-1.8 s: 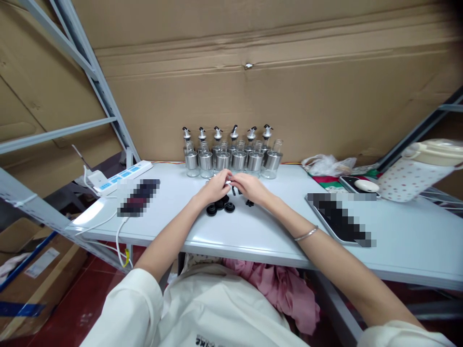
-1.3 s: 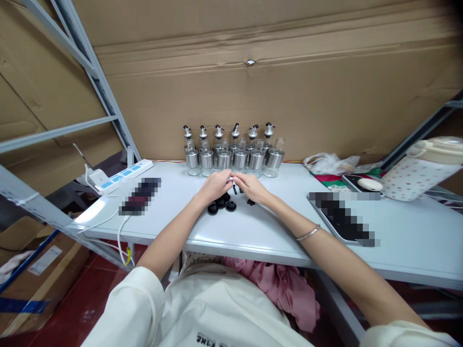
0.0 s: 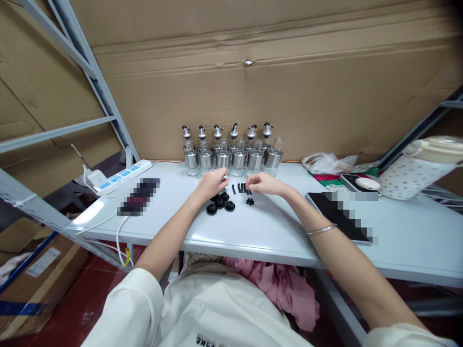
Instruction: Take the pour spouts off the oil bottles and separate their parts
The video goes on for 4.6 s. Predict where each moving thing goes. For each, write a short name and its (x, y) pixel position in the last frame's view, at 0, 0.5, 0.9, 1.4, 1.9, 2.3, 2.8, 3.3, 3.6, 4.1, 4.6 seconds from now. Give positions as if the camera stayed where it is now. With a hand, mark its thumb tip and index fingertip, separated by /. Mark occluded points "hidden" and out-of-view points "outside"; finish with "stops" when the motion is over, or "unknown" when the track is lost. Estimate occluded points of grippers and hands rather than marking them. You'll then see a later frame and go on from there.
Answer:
left hand: (227, 180)/(226, 180) (227, 179)/(225, 180) (227, 180)/(226, 180) (227, 180)/(227, 181) (226, 180)/(226, 181) (226, 180)/(226, 181) (227, 180)/(227, 181) (227, 180)/(227, 181) (227, 181)/(227, 181) (227, 181)/(227, 181) (234, 187)/(233, 179)
right hand: (250, 189)/(249, 191) (256, 197)/(251, 199) (253, 196)/(252, 199) (246, 187)/(235, 191) (250, 186)/(239, 188) (256, 185)/(249, 189) (254, 186)/(247, 188) (252, 186)/(243, 187) (252, 187)/(238, 187) (253, 188)/(238, 189) (234, 182)/(233, 185)

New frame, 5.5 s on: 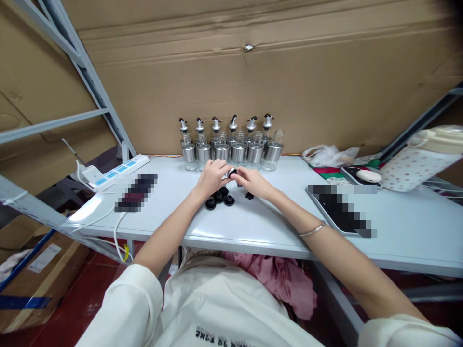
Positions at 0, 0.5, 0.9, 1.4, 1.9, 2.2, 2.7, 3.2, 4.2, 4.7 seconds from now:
silver pour spout body: (226, 175) (232, 174) (238, 171) (236, 169) (229, 167) (227, 168) (223, 169) (213, 174) (215, 175) hidden
round black spout cap: (232, 173) (237, 174) (243, 172) (241, 170) (234, 169) (234, 170) (230, 171) (237, 167) (233, 193) (230, 195)
left hand: (233, 176)/(231, 171) (236, 180)/(231, 172) (237, 177)/(232, 173) (233, 168)/(227, 174) (227, 158)/(218, 174) (226, 159)/(216, 174) (225, 157)/(211, 170) (215, 165)/(202, 175) (222, 177)/(221, 171) (220, 172)/(221, 171)
right hand: (232, 175)/(237, 181) (236, 174)/(242, 182) (242, 173)/(246, 178) (241, 171)/(244, 177) (237, 169)/(241, 177) (236, 172)/(240, 177) (232, 175)/(232, 174) (243, 170)/(234, 164) (241, 194)/(230, 191) (229, 205)/(224, 192)

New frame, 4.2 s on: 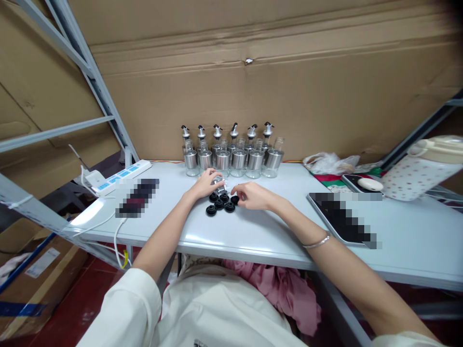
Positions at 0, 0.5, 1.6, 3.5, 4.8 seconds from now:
glass oil bottle with steel sleeve: (266, 150) (266, 150) (266, 150) (266, 150) (270, 136)
silver pour spout body: (268, 129) (268, 129) (268, 129) (268, 129) (274, 111)
round black spout cap: (267, 134) (267, 134) (267, 134) (267, 134) (273, 116)
small black spout lever: (271, 125) (271, 125) (271, 125) (271, 125) (277, 103)
left hand: (223, 183)/(223, 178) (222, 178)/(222, 177) (223, 182)/(221, 178) (205, 166)/(190, 150) (197, 158)/(185, 145)
right hand: (242, 201)/(232, 198) (230, 212)/(225, 199) (227, 201)/(224, 192) unknown

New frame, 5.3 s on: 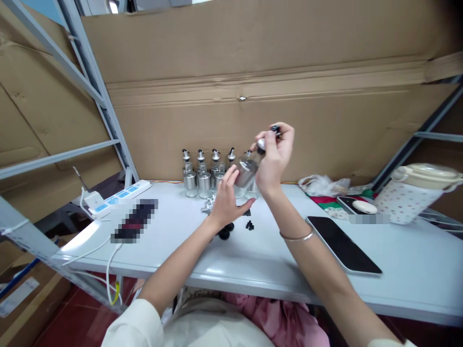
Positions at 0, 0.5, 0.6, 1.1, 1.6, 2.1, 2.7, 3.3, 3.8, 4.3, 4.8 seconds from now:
glass oil bottle with steel sleeve: (246, 173) (223, 188) (224, 186) (234, 190) (230, 220) (236, 202) (270, 186) (277, 188) (270, 181) stops
silver pour spout body: (265, 143) (251, 184) (251, 178) (256, 167) (256, 177) (264, 165) hidden hidden hidden hidden (220, 192)
round black spout cap: (261, 148) (257, 160) (256, 162) (253, 171) (254, 182) (263, 172) hidden hidden hidden hidden (218, 195)
small black spout lever: (276, 130) (260, 185) (261, 174) (267, 162) (269, 164) (271, 154) (288, 160) (291, 166) (285, 165) (272, 157) (224, 185)
left hand: (252, 197)/(236, 169) (230, 189)/(215, 175) (230, 189)/(215, 175) (233, 206)/(231, 188) (214, 244)/(240, 236) (239, 227)/(250, 205) (198, 176)/(190, 167) (198, 188)/(182, 178) (199, 190)/(183, 178) (200, 188)/(186, 175) (226, 196)/(221, 189)
right hand: (276, 131)/(264, 118) (228, 160)/(235, 172) (234, 153)/(244, 173) (252, 162)/(261, 172) (241, 165)/(252, 180) (244, 154)/(242, 158) (267, 168)/(277, 173) (281, 174)/(281, 176) (277, 169)/(272, 168) (259, 150)/(265, 164) (214, 184)/(222, 189)

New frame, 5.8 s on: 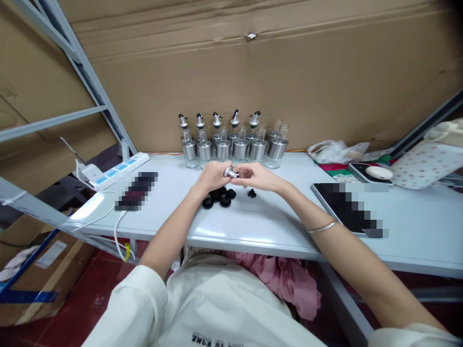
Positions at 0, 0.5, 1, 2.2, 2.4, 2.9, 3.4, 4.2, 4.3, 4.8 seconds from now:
silver pour spout body: (229, 173) (230, 174) (221, 168) (221, 168) (220, 168) (221, 168) (220, 168) (220, 168) (221, 169) (224, 170)
small black spout lever: (236, 174) (236, 178) (251, 166) (260, 181) (258, 180) (255, 179) (253, 180) hidden hidden hidden
left hand: (232, 176)/(230, 175) (232, 177)/(231, 176) (222, 166)/(220, 169) (221, 166)/(220, 168) (221, 167)/(220, 169) (221, 167)/(220, 169) (221, 167)/(220, 169) (222, 168)/(221, 169) (222, 168)/(221, 169) (225, 170)/(224, 170)
right hand: (232, 182)/(236, 180) (227, 184)/(243, 184) (244, 163)/(256, 175) (267, 177)/(258, 180) (263, 178)/(256, 179) (257, 180)/(253, 179) (257, 176)/(250, 179) (251, 178)/(238, 181) (252, 178)/(238, 181) (236, 179)/(237, 181)

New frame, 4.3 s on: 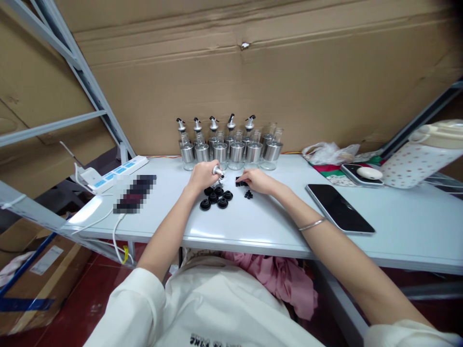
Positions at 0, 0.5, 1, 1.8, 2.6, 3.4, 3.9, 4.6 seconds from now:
silver pour spout body: (218, 172) (221, 173) (227, 170) (230, 169) (232, 170) (236, 172) (236, 170) (241, 168)
round black spout cap: hidden hidden (222, 171) (226, 174) (227, 175) (230, 175) (232, 175) (230, 166)
left hand: (219, 170)/(218, 172) (222, 173)/(221, 173) (230, 174)/(226, 167) (236, 178)/(230, 171) (236, 179)/(225, 180) (239, 178)/(229, 181) (240, 178)/(230, 178) (238, 169)/(234, 162)
right hand: (248, 180)/(235, 183) (233, 181)/(234, 183) (233, 171)/(235, 175) (238, 166)/(235, 167) (237, 167)/(237, 172) (239, 167)/(241, 173) (239, 163)/(244, 172) (241, 162)/(246, 173)

